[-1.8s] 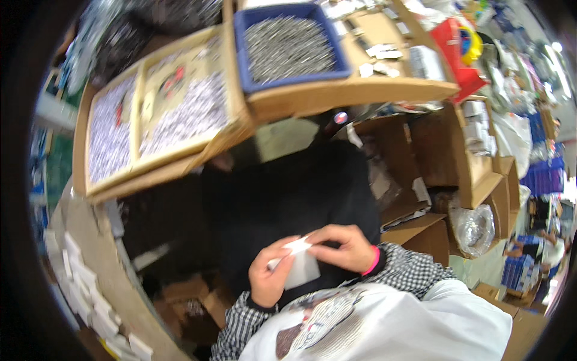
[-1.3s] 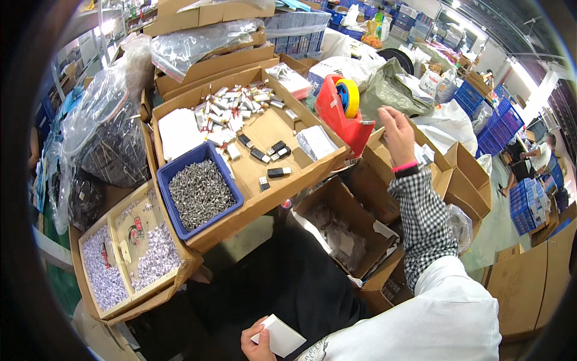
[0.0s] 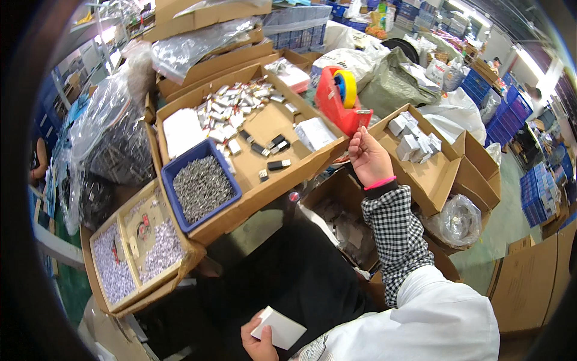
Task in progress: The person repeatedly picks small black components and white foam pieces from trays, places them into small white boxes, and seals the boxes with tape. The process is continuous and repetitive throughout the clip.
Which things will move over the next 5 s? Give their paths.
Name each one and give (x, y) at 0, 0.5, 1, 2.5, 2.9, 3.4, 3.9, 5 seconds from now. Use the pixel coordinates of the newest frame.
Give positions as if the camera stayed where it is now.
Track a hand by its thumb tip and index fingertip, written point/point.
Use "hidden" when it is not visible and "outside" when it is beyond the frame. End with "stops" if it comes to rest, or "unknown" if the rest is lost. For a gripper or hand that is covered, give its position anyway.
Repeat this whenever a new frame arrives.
small white box: (279, 329) (276, 327) (269, 328) (114, 347) (129, 355) (127, 360) stops
piece of clear tape: (363, 123) (279, 304) (272, 320) hidden hidden hidden hidden hidden
left hand: (267, 326)/(258, 318) (275, 327)/(262, 317) (276, 330)/(249, 318) (131, 356)/(114, 348) outside unknown
right hand: (365, 132)/(359, 133) (285, 304)/(274, 291) (273, 317)/(265, 302) (279, 309)/(273, 307) (275, 320)/(271, 321) (264, 272)/(255, 269) (264, 211)/(254, 205) (115, 111)/(111, 111)

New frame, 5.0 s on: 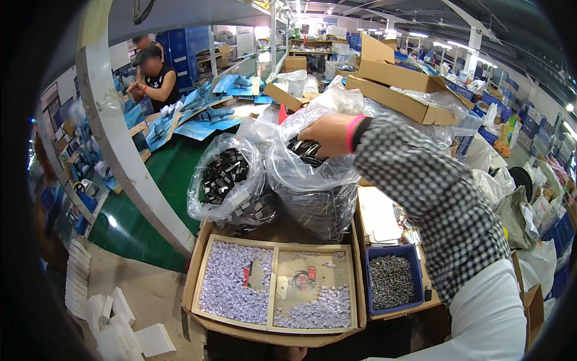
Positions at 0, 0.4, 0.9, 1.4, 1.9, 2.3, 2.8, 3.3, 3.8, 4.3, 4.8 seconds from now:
handful of flat black components: hidden hidden hidden hidden (218, 165) (226, 132) (462, 233) (434, 279) (439, 278) stops
left hand: (306, 340)/(300, 339) (308, 340)/(301, 338) (304, 340)/(300, 339) (306, 340)/(302, 339) (304, 338)/(300, 339) (302, 338)/(298, 339) (292, 337)/(290, 335) (292, 338)/(291, 338) (297, 338)/(294, 339) stops
right hand: (319, 151)/(309, 144) (306, 132)/(306, 131) (238, 180)/(226, 169) (242, 170)/(238, 163) (224, 172)/(226, 159) (222, 142)/(230, 134) (448, 234)/(446, 228) (435, 281)/(424, 270) (379, 166)/(370, 157) (311, 157)/(301, 147) (314, 150)/(304, 140)

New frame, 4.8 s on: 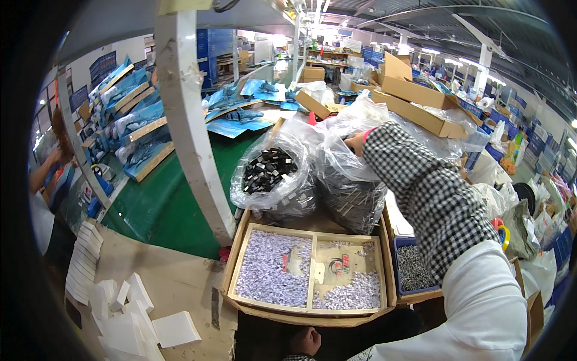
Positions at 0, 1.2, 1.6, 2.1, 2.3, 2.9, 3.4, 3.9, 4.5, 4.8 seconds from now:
bunch of small black screwdrivers: hidden (356, 139) (374, 116) (454, 127) (474, 199) (441, 252) (449, 264) stops
left hand: (317, 331)/(314, 331) (318, 330)/(315, 331) (317, 331)/(314, 331) (308, 331)/(307, 331) (308, 332)/(306, 332) (308, 336)/(306, 334) (306, 335)/(305, 333) (326, 351)/(327, 350) (316, 350)/(317, 349) (321, 353)/(321, 351)
right hand: (349, 154)/(339, 144) (367, 153)/(352, 136) (371, 129)/(369, 109) (442, 138)/(442, 117) (463, 209)/(463, 190) (435, 262)/(437, 248) (451, 257)/(448, 255) (401, 226)/(409, 215) (390, 229)/(408, 212) (400, 209)/(405, 208)

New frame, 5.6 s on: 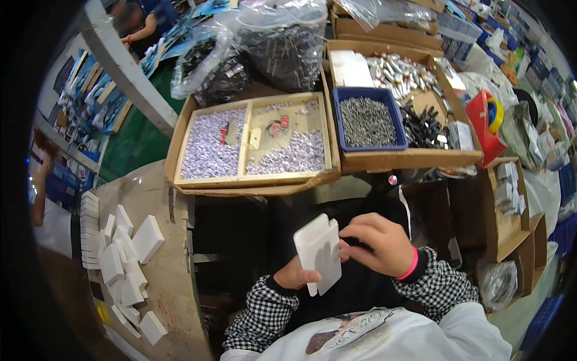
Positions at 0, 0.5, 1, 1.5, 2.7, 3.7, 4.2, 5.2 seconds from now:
small white box: (318, 254) (332, 260) (340, 289) (348, 279) (331, 273) (338, 281) (346, 285) (335, 257)
left hand: (320, 277)/(337, 233) (331, 285)/(333, 245) (296, 298)/(359, 284) (333, 278)/(329, 270) (321, 286)/(314, 269) (325, 278)/(324, 264) (340, 282)/(335, 266) (350, 267)/(320, 239)
right hand: (346, 252)/(346, 236) (338, 276)/(341, 265) (359, 291)/(344, 275) (365, 271)/(354, 256) (347, 273)/(345, 259) (351, 273)/(346, 261) (355, 279)/(344, 266) (346, 251)/(343, 240)

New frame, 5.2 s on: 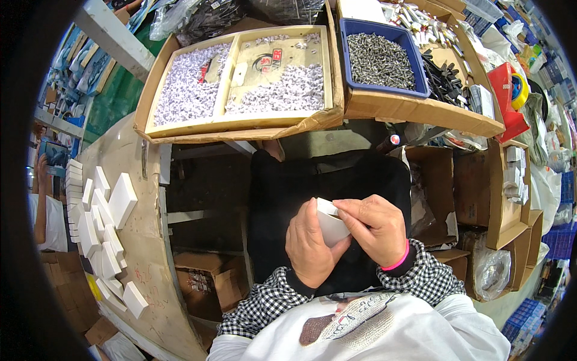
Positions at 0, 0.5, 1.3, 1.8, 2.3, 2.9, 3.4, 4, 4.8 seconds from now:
small white box: (330, 223) (334, 244) (330, 243) (325, 242) (325, 240) (325, 241) (325, 239) (324, 237) (329, 240)
piece of clear tape: hidden hidden hidden hidden hidden hidden (518, 125) (467, 163) (334, 232)
left hand: (345, 235)/(312, 199) (328, 246)/(326, 227) (322, 237)/(318, 225) (311, 229)/(310, 222) (311, 224)/(309, 216) (310, 224)/(309, 216) (309, 223)/(308, 215) (312, 231)/(305, 216) (328, 244)/(320, 226)
right hand: (343, 217)/(340, 203) (344, 238)/(341, 219) (338, 229)/(334, 223) (471, 161)/(472, 157) (524, 116)/(516, 112) (521, 130)/(515, 128) (524, 132)/(518, 127) (513, 136)/(509, 132) (343, 228)/(342, 213)

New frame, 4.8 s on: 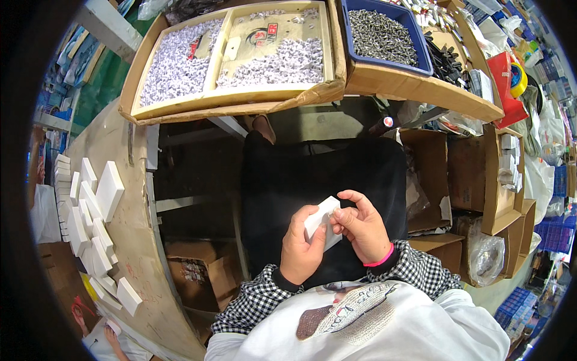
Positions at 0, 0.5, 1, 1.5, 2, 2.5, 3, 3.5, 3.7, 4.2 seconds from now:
small white box: (325, 224) (322, 222) (322, 222) (318, 207) (355, 220) (357, 220) (355, 221) (356, 210) (350, 201) (347, 189)
folded paper leaflet: hidden hidden hidden hidden (482, 87) (481, 88) (487, 97) (461, 39) (458, 41) (445, 33)
left hand: (323, 228)/(314, 210) (324, 230)/(310, 201) (317, 231)/(314, 211) (321, 214)/(299, 177) (349, 249)/(362, 197) (350, 222)/(363, 204) (348, 218)/(360, 210) (345, 206)/(366, 197) (338, 197)/(361, 189) (330, 185)/(358, 178)
right hand: (339, 211)/(338, 196) (334, 215)/(333, 199) (323, 228)/(325, 211) (329, 212)/(326, 193) (364, 214)/(351, 196) (484, 85)/(477, 72) (495, 88)/(494, 79) (469, 35)/(464, 31) (463, 36)/(458, 33) (442, 22)/(440, 20)

